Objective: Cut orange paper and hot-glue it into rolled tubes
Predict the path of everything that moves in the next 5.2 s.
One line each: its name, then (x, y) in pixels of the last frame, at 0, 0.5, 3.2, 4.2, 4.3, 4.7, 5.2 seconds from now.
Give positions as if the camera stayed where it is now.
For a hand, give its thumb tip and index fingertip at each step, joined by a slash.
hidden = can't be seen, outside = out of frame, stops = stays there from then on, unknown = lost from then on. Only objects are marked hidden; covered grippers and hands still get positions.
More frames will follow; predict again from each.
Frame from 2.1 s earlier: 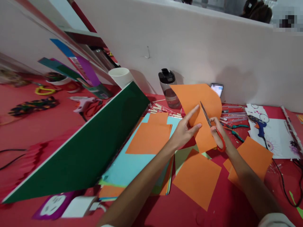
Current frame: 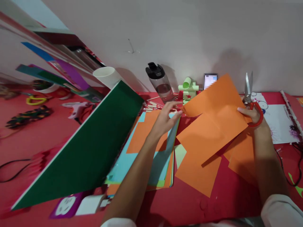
orange paper sheet: (217, 118) (214, 101) (198, 89) stops
red and yellow scissors: (250, 104) (252, 102) (212, 116) stops
left hand: (183, 111)/(183, 104) (183, 116)/(185, 108) (177, 105)/(177, 104) stops
right hand: (237, 108)/(239, 103) (236, 105)/(242, 99) (208, 117)/(209, 122) stops

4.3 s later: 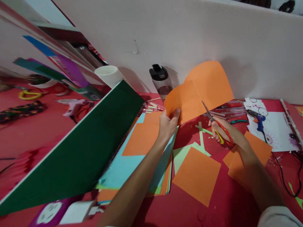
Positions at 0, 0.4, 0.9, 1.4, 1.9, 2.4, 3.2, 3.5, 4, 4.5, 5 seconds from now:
left hand: (180, 108)/(179, 107) (180, 108)/(179, 106) (180, 108)/(179, 107) (179, 109)/(179, 108) (180, 109)/(179, 107) (180, 109)/(179, 107) (181, 110)/(180, 110) (182, 110)/(181, 110) (184, 110)/(183, 109) (183, 110)/(182, 110) (184, 111)/(181, 113)

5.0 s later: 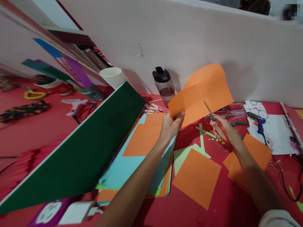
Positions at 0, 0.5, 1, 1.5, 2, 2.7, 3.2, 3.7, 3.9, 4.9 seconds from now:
orange paper sheet: (203, 96) (203, 96) (206, 100) (206, 99) (205, 99) (204, 99) (204, 99) (203, 100) (202, 100) (203, 104)
left hand: (185, 112)/(182, 114) (186, 112)/(184, 112) (188, 114)/(186, 113) (187, 114)/(186, 113) (188, 113)/(186, 114) (187, 113)/(185, 115) (187, 113)/(185, 116) (189, 114)/(186, 119) stops
right hand: (208, 123)/(212, 126) (209, 123)/(216, 121) stops

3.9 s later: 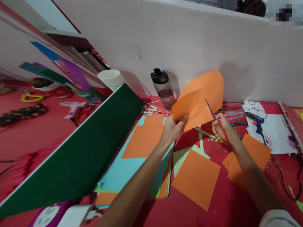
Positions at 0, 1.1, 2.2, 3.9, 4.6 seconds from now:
orange paper sheet: (201, 101) (202, 105) (204, 106) (205, 108) (202, 114)
left hand: (187, 116)/(185, 120) (189, 117)/(187, 120) (191, 118)/(187, 122) (194, 120)/(186, 126) (196, 124)/(193, 120)

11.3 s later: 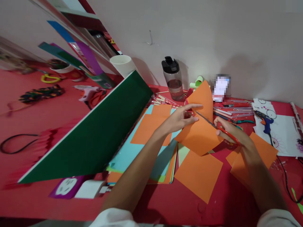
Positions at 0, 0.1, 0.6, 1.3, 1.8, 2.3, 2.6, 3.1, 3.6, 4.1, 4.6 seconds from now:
red and yellow scissors: (216, 127) (216, 127) (217, 127) (218, 128) (217, 129) (217, 128) (217, 128) (217, 128) (216, 128) (218, 128) (241, 113)
left hand: (201, 118)/(203, 108) (200, 118)/(203, 107) (201, 118)/(204, 108) (201, 118)/(204, 108) (200, 118)/(203, 108) (201, 118)/(203, 108) (200, 118)/(203, 108) (200, 119)/(203, 108) (200, 118)/(203, 107) (199, 117)/(201, 106) (198, 124)/(203, 108)
right hand: (212, 131)/(217, 128) (212, 132)/(217, 128) (211, 132)/(216, 128) (211, 133)/(217, 129) (211, 132)/(216, 129) (211, 133)/(216, 129) (211, 132)/(216, 129) (211, 132)/(216, 129) (209, 132)/(216, 128) (215, 133)/(218, 129) (233, 114)/(234, 110)

